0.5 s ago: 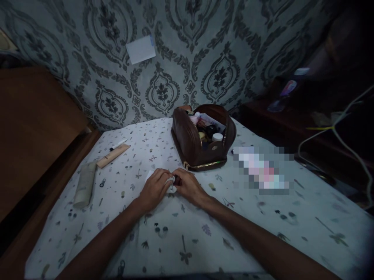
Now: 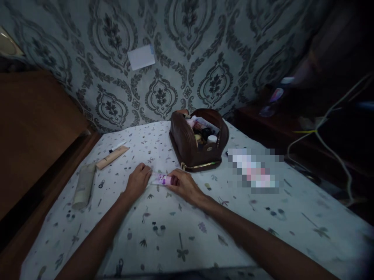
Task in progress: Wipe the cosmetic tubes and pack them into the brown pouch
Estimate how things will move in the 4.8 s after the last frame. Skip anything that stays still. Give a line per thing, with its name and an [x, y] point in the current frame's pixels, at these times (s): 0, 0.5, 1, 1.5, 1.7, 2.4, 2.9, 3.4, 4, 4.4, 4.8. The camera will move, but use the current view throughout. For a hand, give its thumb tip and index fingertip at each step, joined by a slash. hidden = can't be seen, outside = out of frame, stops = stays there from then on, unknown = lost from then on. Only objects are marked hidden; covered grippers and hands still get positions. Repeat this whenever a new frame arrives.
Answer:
pink and purple cosmetic tube: [164, 180] [167, 182] [170, 182] [164, 187] [163, 187] [164, 184] [163, 181] [167, 183] [165, 183] [167, 182] [168, 180]
white wet wipe: [153, 179] [158, 182] [164, 181] [155, 185] [153, 180] [150, 186] [153, 177] [151, 179] [150, 181] [164, 200] [163, 200]
left hand: [151, 172]/[152, 175] [156, 172]/[159, 171] [164, 180]/[166, 176] [158, 174]/[156, 178] [155, 167]/[151, 176] [153, 171]/[144, 181] [153, 164]/[152, 166] [165, 188]/[158, 182] [148, 164]/[149, 169] [169, 190]/[168, 172] [163, 180]/[157, 188]
right hand: [168, 187]/[168, 183] [168, 188]/[168, 183] [169, 188]/[170, 182] [167, 190]/[167, 184] [168, 188]/[168, 181] [167, 186]/[173, 178] [168, 181]/[173, 180] [170, 176]/[177, 183] [169, 181]/[175, 180] [172, 177]/[177, 178] [169, 187]/[167, 181]

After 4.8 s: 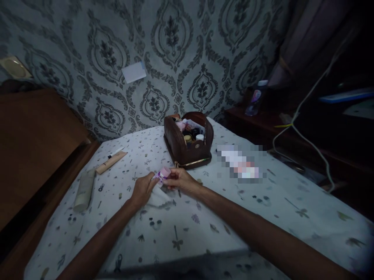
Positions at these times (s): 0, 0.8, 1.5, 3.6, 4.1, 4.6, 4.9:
pink and purple cosmetic tube: [161, 176] [172, 189] [171, 195] hidden hidden [235, 135] [208, 120]
white wet wipe: [158, 196] [160, 202] [161, 187] hidden hidden [181, 168] [186, 169]
left hand: [157, 177]/[152, 185] [172, 182]/[172, 172] [164, 161]/[156, 175] unknown
right hand: [161, 181]/[161, 177] [165, 187]/[168, 184] [161, 198]/[165, 189] unknown

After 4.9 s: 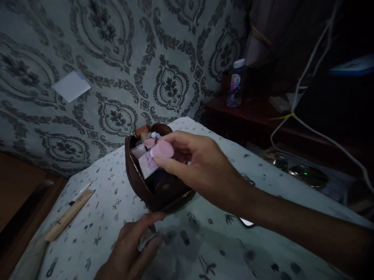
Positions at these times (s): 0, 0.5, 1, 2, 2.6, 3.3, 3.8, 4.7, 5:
pink and purple cosmetic tube: [155, 157] [141, 163] [145, 174] [150, 179] [147, 178] stops
white wet wipe: [146, 238] [158, 246] [167, 252] [168, 257] [103, 276] [70, 241] [78, 212] [121, 267] [105, 276]
beige cosmetic tube: [69, 215] [69, 215] [69, 215] [69, 215] [69, 215] [74, 221] [75, 243] stops
slim white applicator with black tip: [80, 194] [80, 194] [80, 194] [80, 194] [80, 194] [80, 194] [96, 202] [136, 223] [132, 224]
left hand: [157, 235]/[157, 215] [164, 244]/[170, 230] [171, 250]/[176, 236] [173, 244]/[180, 247] [106, 238]/[117, 236] [78, 210]/[82, 215] [80, 190]/[81, 186] [122, 242]/[125, 244] [102, 244]/[106, 256]
right hand: [155, 154]/[154, 154] [137, 164]/[145, 163] [145, 182]/[155, 179] [148, 184]/[145, 177] [110, 272]/[121, 273] [107, 279]/outside [114, 273]/outside [107, 249]/[121, 238] [104, 258]/[116, 245]

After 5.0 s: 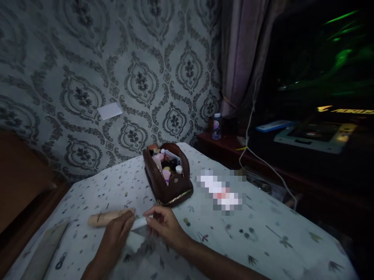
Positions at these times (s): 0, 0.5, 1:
white wet wipe: [135, 240] [135, 220] [154, 232]
slim white applicator with black tip: [140, 222] [137, 220] [137, 207]
left hand: [135, 216]/[133, 230] [125, 190]/[128, 200] [143, 208]/[146, 208]
right hand: [143, 217]/[143, 219] [147, 232]/[144, 228] [154, 229]/[149, 227]

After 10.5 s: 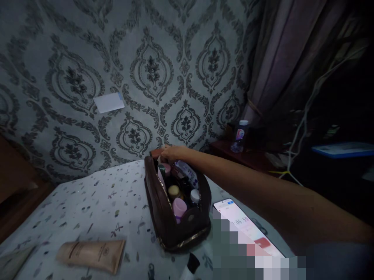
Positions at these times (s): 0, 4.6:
right hand: [170, 165]/[165, 163] outside

